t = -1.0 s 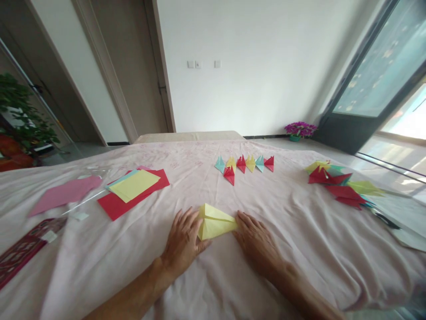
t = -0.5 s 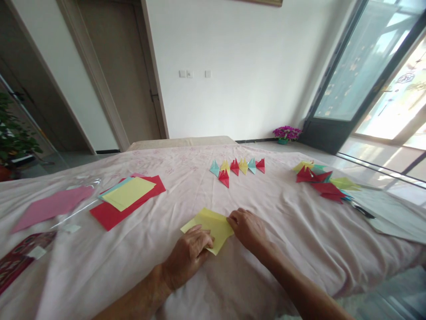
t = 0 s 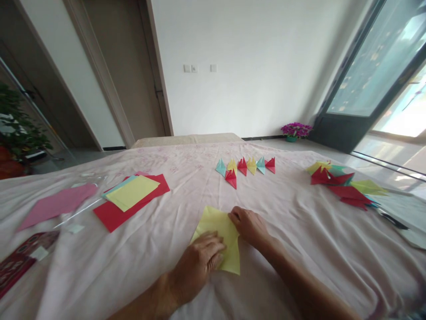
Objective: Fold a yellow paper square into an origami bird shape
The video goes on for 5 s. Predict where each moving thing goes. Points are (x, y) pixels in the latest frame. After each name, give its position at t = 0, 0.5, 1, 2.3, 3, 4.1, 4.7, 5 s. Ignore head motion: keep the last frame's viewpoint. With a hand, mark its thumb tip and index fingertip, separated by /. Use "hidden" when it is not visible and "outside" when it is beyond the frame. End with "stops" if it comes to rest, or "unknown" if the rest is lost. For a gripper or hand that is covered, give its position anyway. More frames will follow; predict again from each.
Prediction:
yellow origami paper square with creases: (218, 238) (225, 240) (240, 239) (240, 231) (234, 238) stops
left hand: (222, 256)/(229, 249) (222, 249)/(222, 224) (224, 248)/(229, 225) (218, 231)/(226, 219) (215, 223)/(220, 210) (213, 217)/(217, 210) (214, 217)/(221, 205) (215, 218)/(221, 208)
right hand: (231, 213)/(233, 220) (239, 226)/(244, 202) (253, 232)/(259, 204) (249, 210)/(245, 202) (253, 231)/(231, 221) (239, 238)/(226, 219) (241, 235)/(225, 218) (239, 240)/(225, 217)

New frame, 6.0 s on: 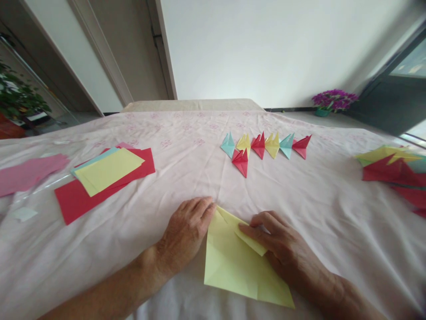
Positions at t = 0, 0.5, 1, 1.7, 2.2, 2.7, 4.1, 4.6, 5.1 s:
left hand: (207, 218)/(218, 207) (207, 218)/(220, 208) (207, 223)/(224, 210) (208, 224)/(223, 212) (210, 223)/(224, 213) (215, 221)/(223, 213) (241, 257)/(234, 217) (240, 250)/(232, 219) (240, 250)/(226, 210)
right hand: (269, 242)/(235, 228) (260, 240)/(240, 230) (264, 240)/(246, 233) (258, 245)/(249, 232) (258, 251)/(249, 235) (260, 252)/(247, 238) (265, 246)/(241, 227) (260, 243)/(237, 224) (268, 249)/(245, 227)

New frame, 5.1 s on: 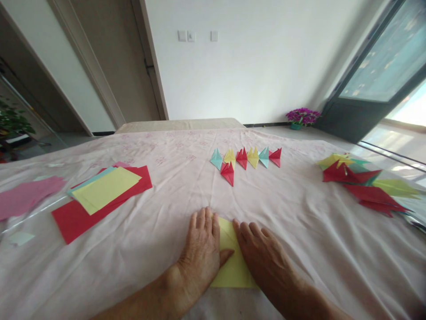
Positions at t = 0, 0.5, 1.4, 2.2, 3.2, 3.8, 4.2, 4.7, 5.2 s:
yellow origami paper square with creases: (230, 254) (235, 255) (193, 226) (197, 224) (200, 220) (196, 222) (196, 222) (196, 221) (193, 220)
left hand: (231, 249)/(217, 215) (221, 242)/(209, 211) (201, 197)/(213, 195) (206, 205)/(215, 203) (207, 204)/(215, 200) (211, 211)/(212, 215) (210, 219)/(220, 217) (209, 219)/(216, 219) (211, 219)/(222, 218)
right hand: (252, 243)/(234, 228) (289, 247)/(273, 248) (238, 260)/(218, 248) (233, 258)/(225, 248) (235, 245)/(225, 235) (236, 243)/(226, 234) (240, 245)/(231, 237) (241, 249)/(232, 242) (242, 247)/(232, 241)

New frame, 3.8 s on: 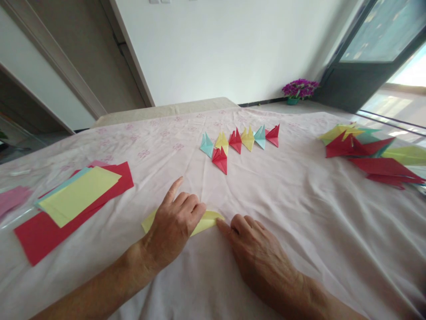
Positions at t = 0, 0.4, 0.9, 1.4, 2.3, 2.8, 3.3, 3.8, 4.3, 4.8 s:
left hand: (199, 208)/(201, 212) (197, 218)/(210, 213) (196, 218)/(206, 216) (200, 217)/(212, 214) (202, 218)/(213, 217) (186, 209)/(200, 207) (178, 210)/(190, 204) (170, 213)/(184, 207) (169, 213)/(180, 206) (182, 206)/(188, 204)
right hand: (232, 240)/(220, 231) (236, 241)/(225, 234) (237, 245)/(227, 239) (238, 243)/(226, 237) (240, 237)/(223, 223) (235, 238)/(222, 231) (239, 239)/(223, 228) (246, 240)/(221, 225) stops

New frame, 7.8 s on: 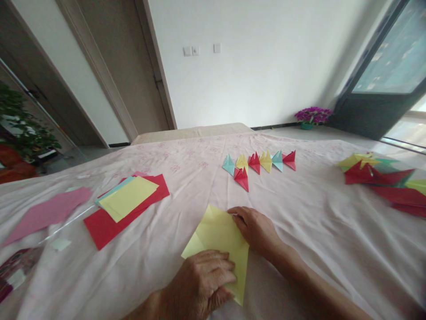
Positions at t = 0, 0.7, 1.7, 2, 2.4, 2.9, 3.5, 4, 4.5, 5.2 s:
yellow origami paper square with creases: (218, 247) (226, 241) (242, 249) (240, 248) (240, 252) (235, 254) (235, 255) (235, 255) (236, 255) (243, 257)
left hand: (237, 297)/(241, 284) (214, 248)/(217, 227) (223, 255)/(227, 231) (222, 250)/(227, 230) (221, 238)/(227, 225) (215, 231)/(220, 216) (213, 222)/(219, 216) (216, 218)/(216, 220) (216, 219)/(221, 214) (218, 220)/(221, 214)
right hand: (235, 215)/(228, 214) (242, 221)/(246, 196) (250, 222)/(251, 201) (243, 220)/(236, 220) (258, 233)/(240, 221) (254, 248)/(235, 231) (251, 248)/(235, 238) (250, 247)/(234, 236) (251, 245)/(236, 235) (255, 244)/(242, 234)

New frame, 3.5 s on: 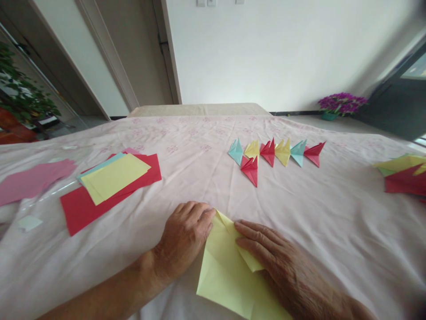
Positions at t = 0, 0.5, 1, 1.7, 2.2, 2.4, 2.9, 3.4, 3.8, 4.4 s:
yellow origami paper square with creases: (232, 269) (233, 270) (233, 271) (242, 274) (240, 274) (240, 276) (241, 278) (239, 281) (240, 280) (245, 280)
left hand: (209, 222)/(217, 214) (213, 216)/(213, 219) (213, 218)/(220, 212) (215, 219)/(220, 212) (215, 217)/(218, 214) (219, 217)/(216, 219) (219, 214)/(217, 221) (219, 213)/(218, 219) (221, 220)/(224, 226) (238, 259)/(235, 222)
right hand: (254, 264)/(235, 247) (254, 261)/(233, 244) (255, 259)/(236, 243) (261, 259)/(245, 243) (265, 263)/(244, 244) (265, 263)/(243, 243) (266, 274)/(245, 251) (269, 275)/(248, 255) (266, 276)/(247, 254) (280, 286)/(255, 261)

